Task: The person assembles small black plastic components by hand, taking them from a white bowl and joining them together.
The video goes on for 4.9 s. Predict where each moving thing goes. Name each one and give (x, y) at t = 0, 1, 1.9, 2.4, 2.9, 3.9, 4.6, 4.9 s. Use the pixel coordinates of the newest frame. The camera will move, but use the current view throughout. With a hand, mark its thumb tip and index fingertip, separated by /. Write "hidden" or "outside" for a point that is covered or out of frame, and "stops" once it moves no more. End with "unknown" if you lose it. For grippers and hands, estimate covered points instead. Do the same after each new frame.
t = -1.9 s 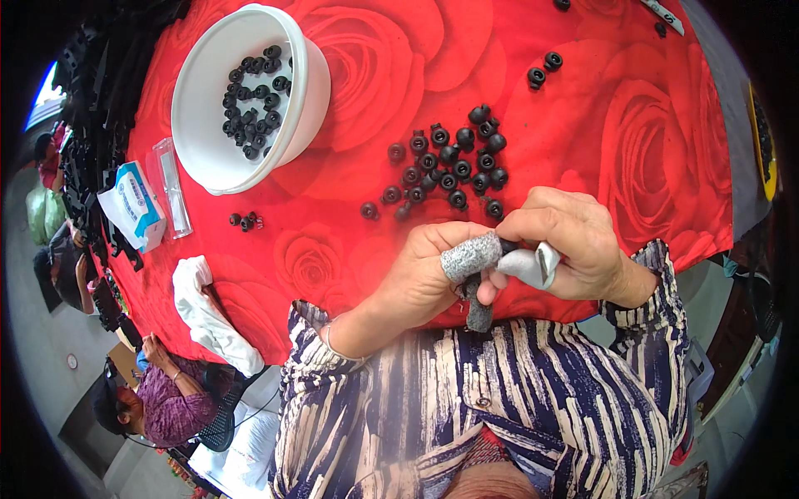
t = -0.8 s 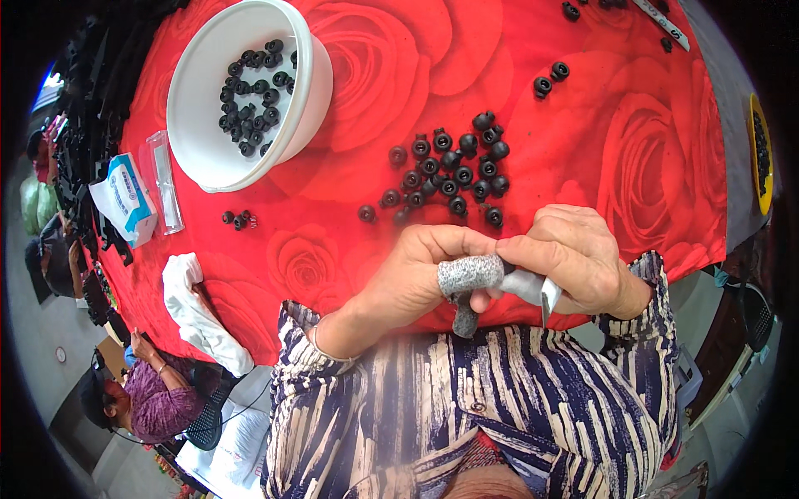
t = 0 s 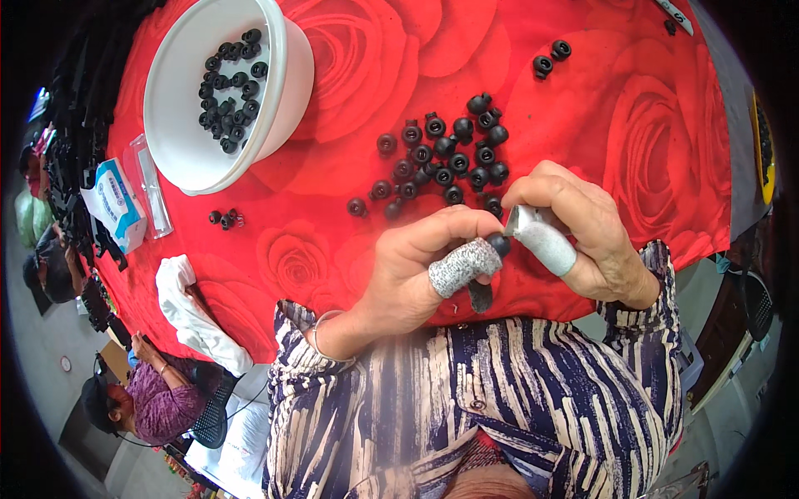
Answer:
small metal trimming knife: (514, 222) (509, 232) (543, 293) (556, 254) (546, 253) (546, 276) (547, 307) (551, 310)
round black plastic component: (357, 207) (357, 207) (357, 207) (357, 207) (366, 200) (498, 259) (501, 253) (496, 246)
left hand: (484, 259)/(500, 231) (487, 266)/(499, 232) (492, 252)/(510, 242) (193, 151)/(163, 142) (371, 203)/(354, 186) (479, 267)/(493, 235) (485, 262)/(502, 244) (485, 263)/(501, 240)
right hand: (524, 235)/(513, 204) (522, 241)/(513, 215) (507, 264)/(510, 242) (515, 228)/(530, 211) (514, 233)/(526, 211) (495, 280)/(496, 239) (527, 273)/(509, 241) (518, 268)/(518, 244)

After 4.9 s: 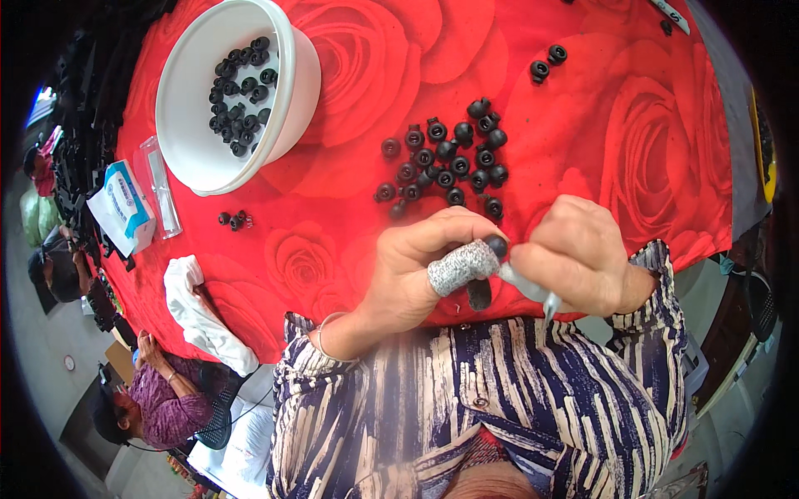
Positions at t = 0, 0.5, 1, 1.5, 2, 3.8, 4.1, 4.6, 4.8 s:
small metal trimming knife: (551, 307) (519, 223) (508, 229) (507, 228) (505, 230) (557, 268) (552, 266) (553, 266) (574, 246)
round black plastic component: (386, 192) (386, 192) (386, 192) (386, 192) (386, 192) (386, 192) (386, 192) (401, 178) (457, 231)
left hand: (486, 262)/(501, 239) (482, 261)/(493, 237) (484, 262)/(498, 234) (483, 260)/(499, 235) (483, 258)/(498, 234) (223, 161)/(188, 147) (367, 197)/(362, 175) (403, 202)/(398, 172) (438, 244)/(462, 212)
right hand: (518, 267)/(517, 242) (532, 236)/(511, 206) (520, 240)/(505, 208) (519, 242)/(507, 214) (514, 242)/(508, 218) (507, 245)/(527, 229) (509, 242)/(526, 222) (512, 240)/(527, 220) (511, 244)/(526, 208)

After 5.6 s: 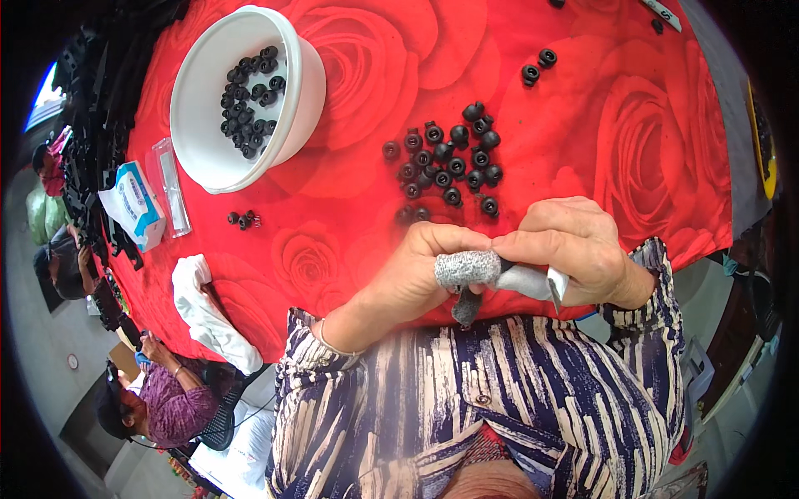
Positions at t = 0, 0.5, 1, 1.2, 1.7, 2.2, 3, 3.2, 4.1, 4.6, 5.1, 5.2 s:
small metal trimming knife: (554, 288) (550, 300) (533, 219) (508, 223) (502, 225) (504, 228) (503, 220) (502, 223) (506, 262) (543, 281) (501, 228) (501, 230)
round black plastic component: (503, 262) (501, 252) (486, 237) (489, 240) (491, 241) (493, 242) (493, 236) (492, 238) stops
left hand: (481, 266)/(498, 250) (487, 259)/(505, 243) (476, 248)/(491, 225) (480, 253)/(493, 227) (481, 254)/(495, 224) (482, 255)/(495, 228) (482, 250)/(493, 222) (480, 251)/(493, 222) (474, 245)/(497, 226) (476, 244)/(494, 222) (475, 251)/(495, 227) (475, 250)/(495, 228)
right hand: (498, 288)/(499, 249) (511, 273)/(506, 242) (531, 256)/(514, 206) (522, 232)/(505, 208) (512, 234)/(505, 210) (512, 238)/(508, 216) (509, 232)/(504, 204) (509, 233)/(507, 209) (502, 259)/(491, 220) (507, 257)/(514, 227) (510, 231)/(502, 209) (511, 231)/(505, 212)

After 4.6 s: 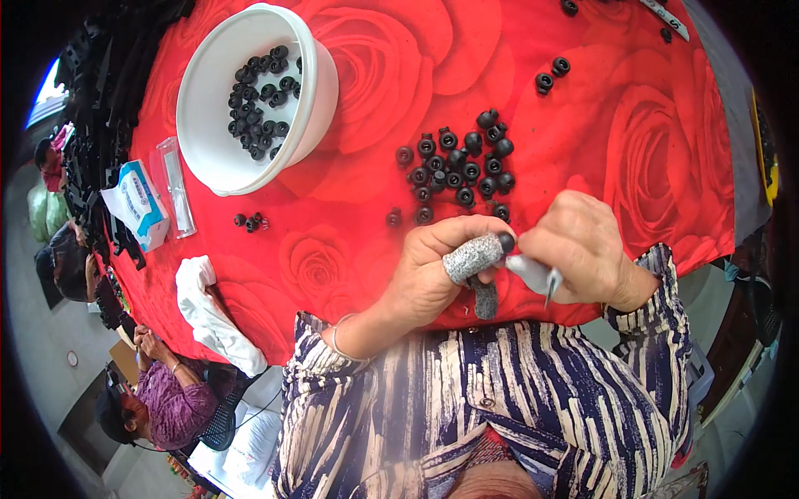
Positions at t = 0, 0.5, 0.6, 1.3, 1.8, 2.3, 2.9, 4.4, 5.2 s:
small metal trimming knife: (552, 284) (511, 232) (511, 234) (539, 285) (556, 258) (549, 259) (536, 264) (558, 298) (523, 224)
round black plastic component: (504, 242) (503, 247) (504, 247) (513, 262) hidden hidden hidden hidden hidden
round black plastic component: (393, 218) (393, 218) (393, 218) (393, 218) (393, 218) (396, 207) (505, 219) (513, 258) (500, 240)
left hand: (486, 248)/(504, 226) (486, 255)/(505, 231) (486, 254)/(505, 232) (499, 260)/(515, 254) (212, 156)/(174, 136) (408, 221)/(397, 198) (479, 218)/(503, 219) (491, 259)/(511, 247) (489, 254)/(505, 229)
right hand: (517, 261)/(525, 232) (519, 235)/(512, 213) (520, 236)/(515, 217) (507, 279)/(513, 238) (519, 241)/(531, 214) (520, 240)/(527, 213) (507, 245)/(517, 208) (513, 282)/(512, 245) (528, 240)/(525, 210)

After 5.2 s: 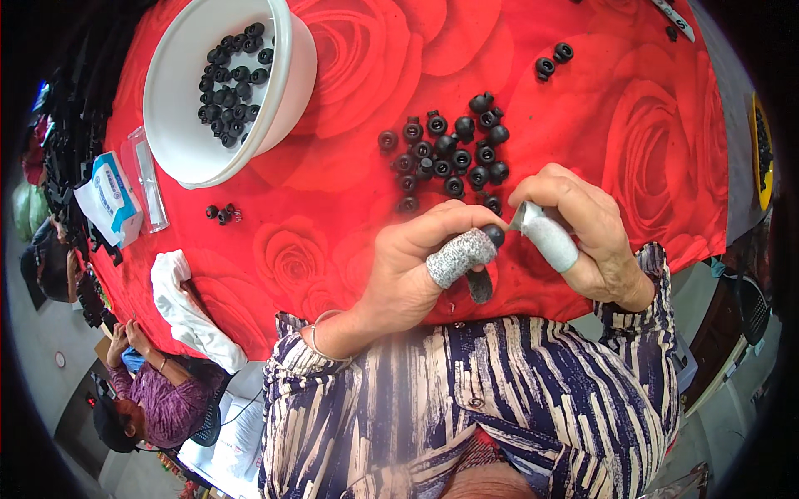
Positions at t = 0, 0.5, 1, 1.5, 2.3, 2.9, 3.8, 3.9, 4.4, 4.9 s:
small metal trimming knife: (518, 218) (511, 220) (511, 227) (512, 240) (554, 251) (569, 232) (543, 268) (555, 281) (534, 228) (529, 234)
round black plastic component: (493, 236) (497, 238) (499, 242) (501, 253) (506, 244) (501, 242) (510, 235) (502, 238) hidden hidden
left hand: (481, 250)/(498, 224) (485, 253)/(498, 222) (489, 256)/(505, 226) (486, 264)/(506, 239) (479, 245)/(503, 222) (477, 248)/(503, 221) (493, 240)/(512, 233) (481, 242)/(499, 232) (198, 158)/(167, 149) (415, 198)/(395, 180)
right hand: (523, 236)/(521, 204) (520, 229)/(515, 205) (522, 235)/(516, 211) (515, 250)/(518, 229) (513, 261)/(515, 217) (524, 255)/(525, 215) (508, 255)/(519, 228) (509, 262)/(524, 238) (500, 226)/(516, 200) (500, 230)/(514, 201)

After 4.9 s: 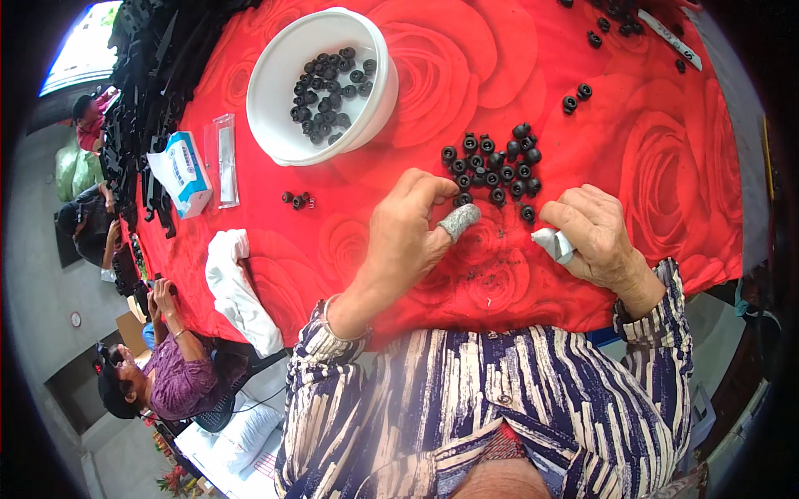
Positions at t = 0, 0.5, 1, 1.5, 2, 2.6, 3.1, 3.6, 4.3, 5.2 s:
small metal trimming knife: (559, 246) (566, 213) (553, 200) (536, 184) (535, 223) outside hidden hidden (565, 244) (526, 202)
round black plastic component: (463, 200) (461, 184) (428, 155) (491, 180) (504, 206) (514, 234) (517, 228) (506, 211) (504, 228) (505, 215)
left hand: (467, 211)/(452, 194) (464, 189)/(454, 175) (443, 155)/(431, 141) (462, 160)/(473, 152) (480, 200)/(499, 187) (492, 223)/(514, 215) (498, 218)/(515, 209) (486, 202)/(505, 184) (487, 223)/(514, 210) (493, 223)/(514, 201)
right hand: (535, 242)/(548, 217) (537, 218)/(544, 200) (502, 274)/(505, 264) (497, 197)/(498, 163) (498, 218)/(490, 188) outside/(680, 492) unknown

